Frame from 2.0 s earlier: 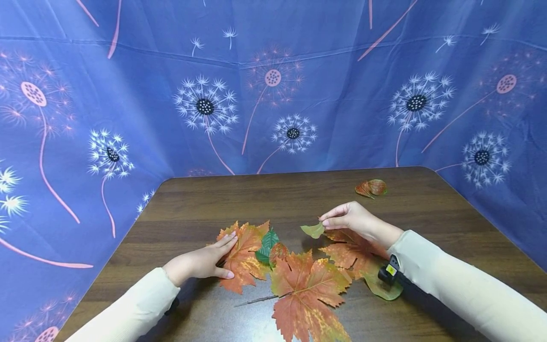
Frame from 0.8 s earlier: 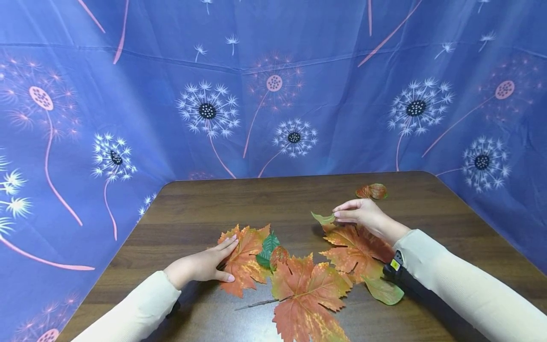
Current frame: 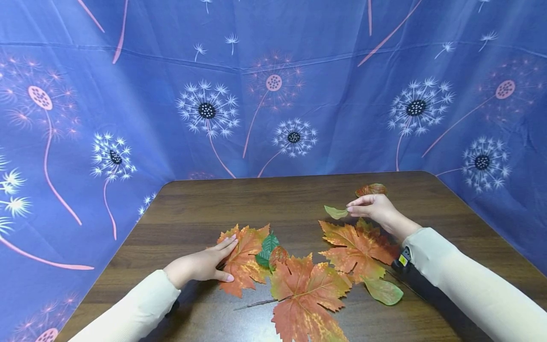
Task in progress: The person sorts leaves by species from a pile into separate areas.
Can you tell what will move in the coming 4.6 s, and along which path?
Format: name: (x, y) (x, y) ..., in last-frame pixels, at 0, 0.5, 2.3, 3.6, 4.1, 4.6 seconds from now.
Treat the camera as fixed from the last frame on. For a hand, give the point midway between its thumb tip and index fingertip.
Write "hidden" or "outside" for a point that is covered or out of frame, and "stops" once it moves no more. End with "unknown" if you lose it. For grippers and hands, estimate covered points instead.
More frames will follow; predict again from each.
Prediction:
small pale green leaf: (336, 213) (348, 213) (388, 196) stops
right hand: (355, 208) (366, 210) (407, 200) (407, 200) (407, 196) (408, 192)

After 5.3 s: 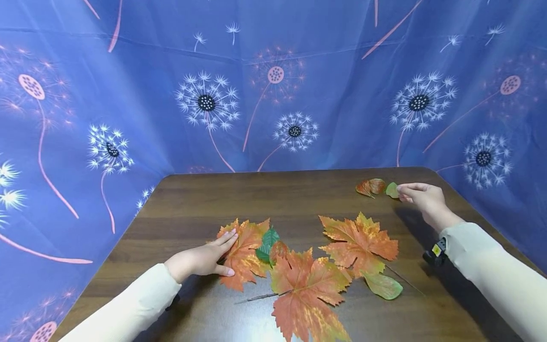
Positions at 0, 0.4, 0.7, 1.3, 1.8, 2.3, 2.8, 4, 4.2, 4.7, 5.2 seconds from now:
broad yellow-green leaf: (384, 286) (384, 286) (384, 286) (384, 286) (384, 286) (384, 286) (387, 293) (373, 282) (373, 272) (377, 247) (378, 231)
right hand: (405, 189) (402, 196) (396, 207) (382, 235) (376, 258) (372, 281) (375, 285) (377, 267) (379, 258) (385, 234) (390, 218)

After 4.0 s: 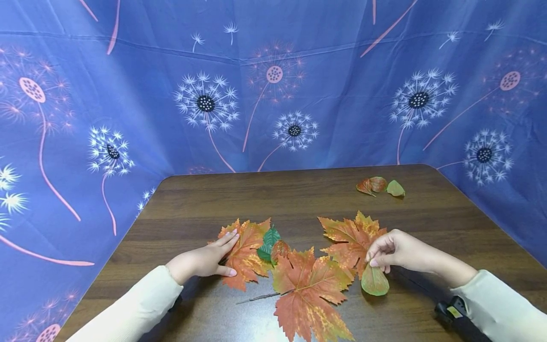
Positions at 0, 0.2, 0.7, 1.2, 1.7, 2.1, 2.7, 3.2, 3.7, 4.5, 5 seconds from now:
broad yellow-green leaf: (374, 280) (375, 270) (378, 245) (379, 229) (382, 222) (381, 216) (384, 204) (391, 193) (391, 187) stops
right hand: (378, 265) (380, 256) (386, 232) (391, 216) (395, 212) (393, 206) (397, 195) (405, 183) (403, 177) (405, 181) (409, 186)

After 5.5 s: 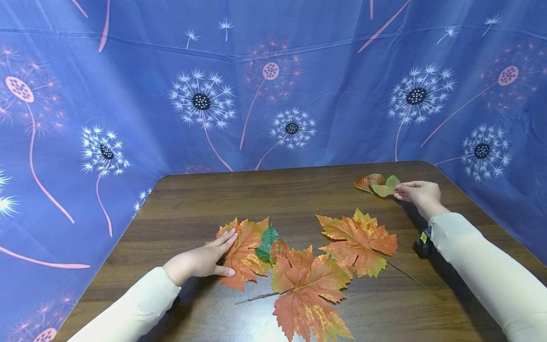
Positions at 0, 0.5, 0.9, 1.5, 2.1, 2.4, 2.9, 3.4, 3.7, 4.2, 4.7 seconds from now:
right hand: (406, 187) (407, 188) (414, 185) (418, 178) (398, 173) (380, 172) (357, 173) (344, 176) (331, 180) (309, 195) (285, 214)

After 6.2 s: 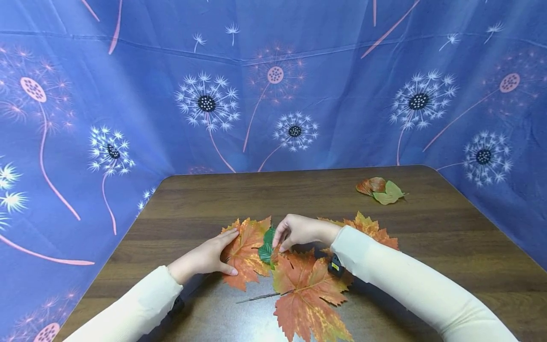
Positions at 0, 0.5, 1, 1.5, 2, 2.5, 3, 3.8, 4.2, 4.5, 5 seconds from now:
small orange oval leaf: (279, 253) (273, 247) (279, 231) (297, 208) (312, 199) (322, 195) (333, 193) (349, 187) (357, 189) (365, 192) (366, 197)
right hand: (282, 253) (282, 242) (291, 227) (308, 207) (323, 197) (334, 193) (344, 190) (360, 186) (369, 186) (376, 190) (376, 196)

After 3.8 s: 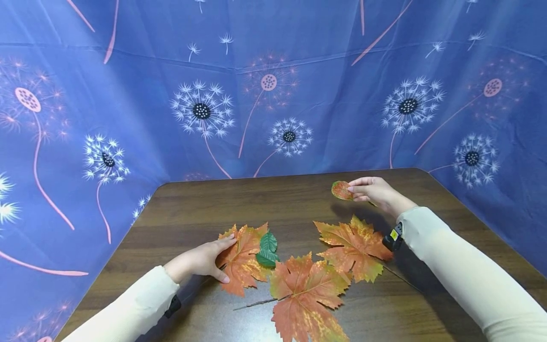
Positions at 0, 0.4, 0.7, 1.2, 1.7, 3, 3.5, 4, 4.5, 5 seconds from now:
small orange oval leaf: (343, 190) (351, 191) (358, 195) (359, 199) stops
right hand: (353, 189) (363, 189) (369, 193) (370, 199) (380, 193) (374, 193) (362, 197) (353, 195) (345, 195) (330, 199)

